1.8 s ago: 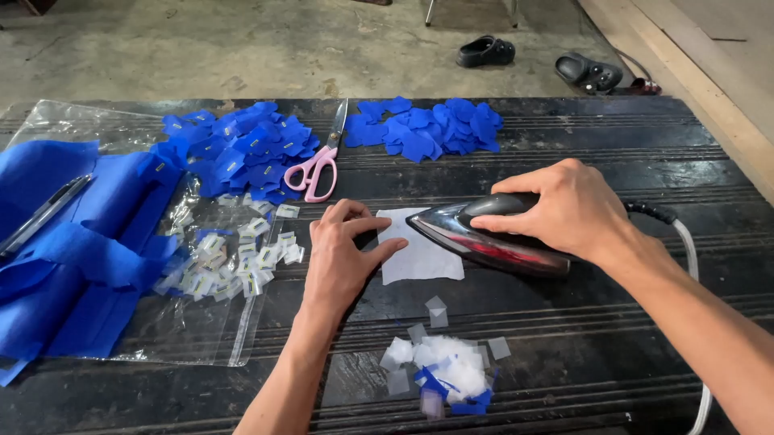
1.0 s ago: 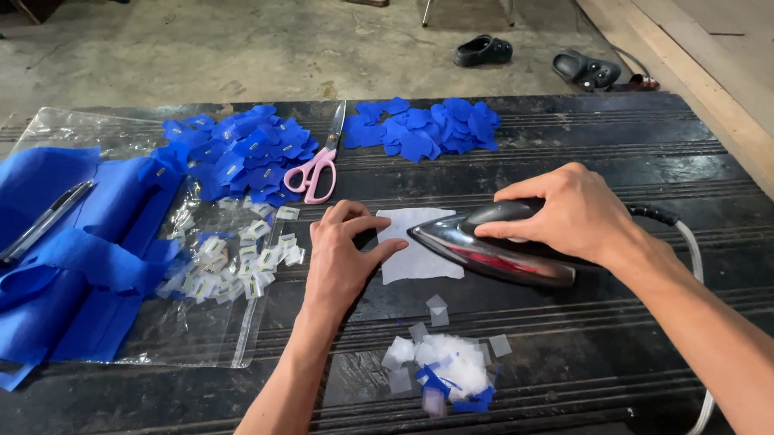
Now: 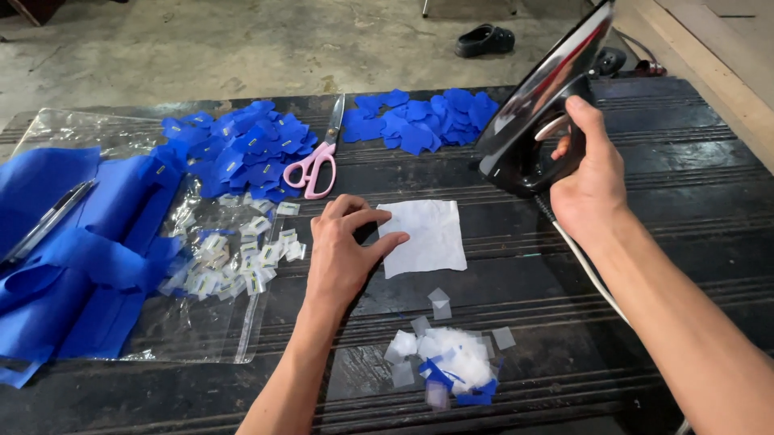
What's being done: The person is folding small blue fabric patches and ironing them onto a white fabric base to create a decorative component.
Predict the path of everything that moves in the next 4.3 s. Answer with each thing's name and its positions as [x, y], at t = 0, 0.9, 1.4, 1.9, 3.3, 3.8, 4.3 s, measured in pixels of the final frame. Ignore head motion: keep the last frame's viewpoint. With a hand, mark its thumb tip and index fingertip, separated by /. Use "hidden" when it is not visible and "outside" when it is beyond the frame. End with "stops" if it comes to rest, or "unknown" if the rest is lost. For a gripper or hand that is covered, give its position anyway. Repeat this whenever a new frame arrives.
white fabric square: [422, 238] [419, 232] [419, 229] [417, 225] [416, 204] stops
left hand: [407, 238]/[391, 221] [430, 269]/[409, 223] [427, 257]/[405, 227] [429, 249]/[406, 228] [399, 214]/[395, 235] [399, 211]/[392, 235] [397, 208]/[392, 234]
right hand: [574, 103]/[582, 119] [470, 205]/[472, 198] [465, 206]/[464, 198] [461, 208]/[449, 207] [429, 238]/[418, 235] [432, 233]/[415, 228] [428, 238]/[416, 235]

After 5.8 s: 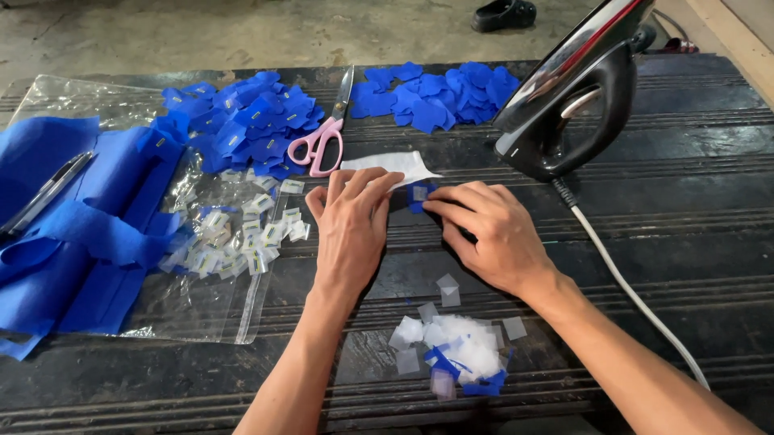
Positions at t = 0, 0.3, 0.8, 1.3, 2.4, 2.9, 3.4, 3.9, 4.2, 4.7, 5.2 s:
white fabric square: [387, 170] [396, 174] [376, 161] [370, 161] stops
small blue patch with label: [420, 196] [436, 197] [422, 211] [418, 214] [422, 215] [424, 215] [427, 215] [421, 201] stops
clear backing film square: [420, 193] [421, 200] [423, 211] hidden [423, 215] [425, 217] [450, 223] [442, 294] stops
left hand: [388, 196]/[401, 178] [389, 210]/[403, 192] [400, 184]/[378, 188] [422, 216]/[410, 196] [424, 229]/[415, 207] [425, 232]/[417, 206] [423, 231]/[416, 208] [419, 212]/[411, 193] [418, 213]/[416, 188] [411, 214]/[404, 158] [409, 206]/[400, 162]
right hand: [441, 218]/[428, 207] [448, 217]/[437, 213] [441, 225]/[433, 226] [430, 212]/[428, 201] [430, 221]/[431, 205] [432, 218]/[430, 207] [453, 219]/[460, 218] [438, 297]/[441, 273] [435, 214]/[443, 152] [425, 212]/[434, 164] [430, 202]/[435, 165]

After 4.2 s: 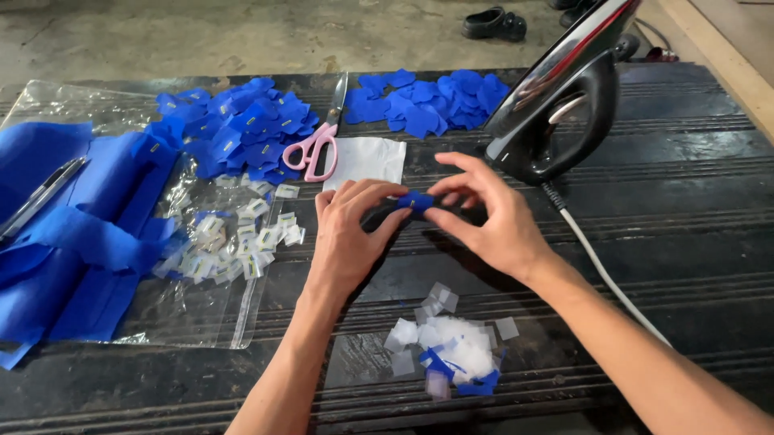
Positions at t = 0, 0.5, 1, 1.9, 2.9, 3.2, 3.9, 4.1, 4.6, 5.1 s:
small blue fabric patch: hidden hidden hidden hidden hidden hidden hidden hidden [415, 136] [412, 191]
left hand: [412, 216]/[410, 192] [405, 217]/[398, 163] [403, 210]/[394, 167] [403, 210]/[395, 174] [244, 100]/[241, 100] [236, 117]/[233, 113] [384, 187]/[384, 182] [398, 196]/[389, 189] [390, 194]/[385, 191] [384, 197]/[388, 187]
right hand: [428, 217]/[436, 157] [418, 215]/[427, 169] [423, 206]/[428, 170] [419, 210]/[426, 176] [434, 208]/[419, 199] [431, 211]/[418, 204] [421, 210]/[411, 204] [411, 202]/[404, 190] [403, 172]/[410, 142] [427, 208]/[422, 202]

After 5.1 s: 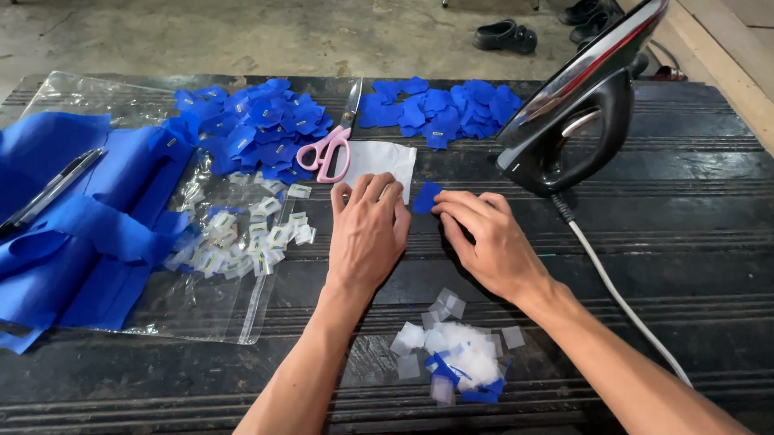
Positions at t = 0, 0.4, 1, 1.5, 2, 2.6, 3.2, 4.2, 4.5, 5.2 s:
small blue fabric patch: [426, 198] [427, 198] [416, 202] [419, 201] [421, 200] [426, 202] [419, 213] stops
small blue patch with label: [438, 135] [438, 135] [433, 127] [405, 182] hidden hidden hidden hidden hidden hidden
left hand: [396, 202]/[401, 193] [409, 223]/[423, 214] [391, 203]/[407, 201] [393, 183]/[390, 175] [283, 132]/[287, 131] [383, 193]/[393, 174] [391, 216]/[407, 208] [350, 218]/[357, 202] [310, 227]/[298, 220] [288, 200]/[282, 190]
right hand: [440, 216]/[434, 209] [437, 190]/[425, 180] [431, 160]/[430, 139] [409, 211]/[400, 193] [422, 209]/[414, 205] [453, 205]/[445, 203] [427, 219]/[428, 216] [437, 209]/[442, 207] stops

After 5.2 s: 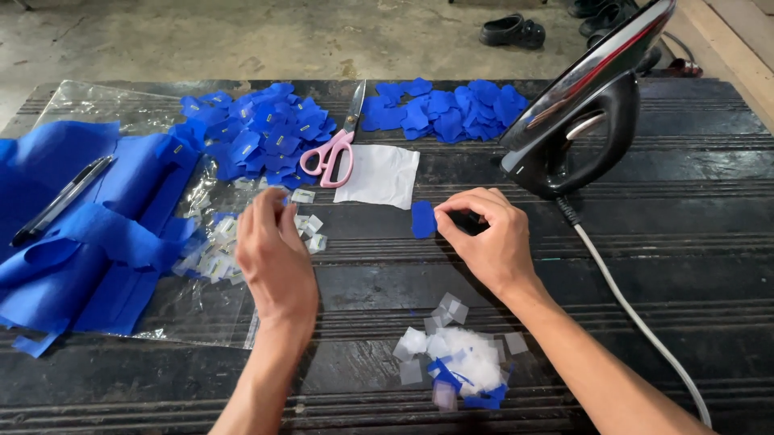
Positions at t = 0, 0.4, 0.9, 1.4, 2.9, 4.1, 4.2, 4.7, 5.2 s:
small translucent transfer label: [287, 201] [390, 183] [434, 199] [435, 201] [430, 204] [426, 219] stops
left hand: [291, 206]/[285, 195] [393, 181]/[377, 163] [426, 201]/[416, 183] [428, 207]/[429, 194] [423, 204]/[431, 194] [420, 234]/[419, 209] stops
right hand: [435, 213]/[440, 213] [424, 214]/[426, 205] [438, 203]/[443, 201] [439, 204]/[442, 205] [425, 218]/[427, 206] [425, 225]/[430, 207] stops

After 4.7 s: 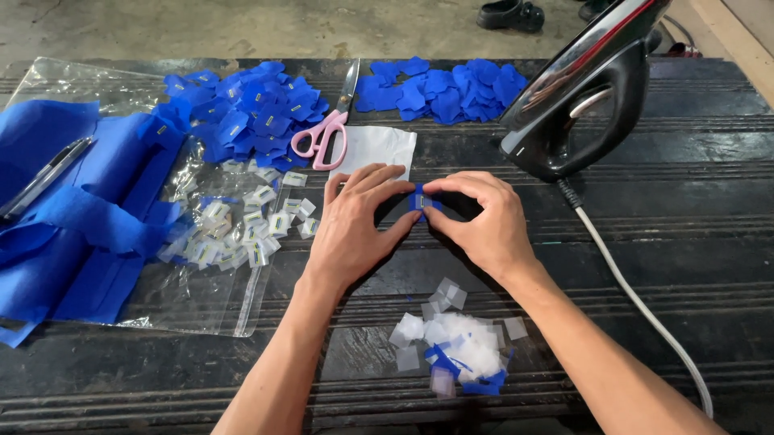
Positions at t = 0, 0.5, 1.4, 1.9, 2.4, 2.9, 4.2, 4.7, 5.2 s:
white fabric square: [374, 155] [374, 155] [374, 155] [378, 162] [374, 161] [372, 163] [407, 182] [420, 198] [420, 203]
left hand: [416, 216]/[415, 191] [416, 217]/[415, 192] [416, 215]/[414, 190] [392, 199]/[393, 167] [395, 198]/[389, 183] [386, 188]/[384, 182] [426, 211]/[426, 207] [393, 193]/[382, 189] [394, 197]/[383, 192]
right hand: [423, 207]/[428, 190] [424, 209]/[428, 190] [440, 207]/[437, 190] [438, 209]/[437, 198] [438, 208]/[437, 196] [438, 209]/[436, 196] [450, 191]/[436, 173] [465, 187]/[448, 184] [451, 196]/[456, 182]

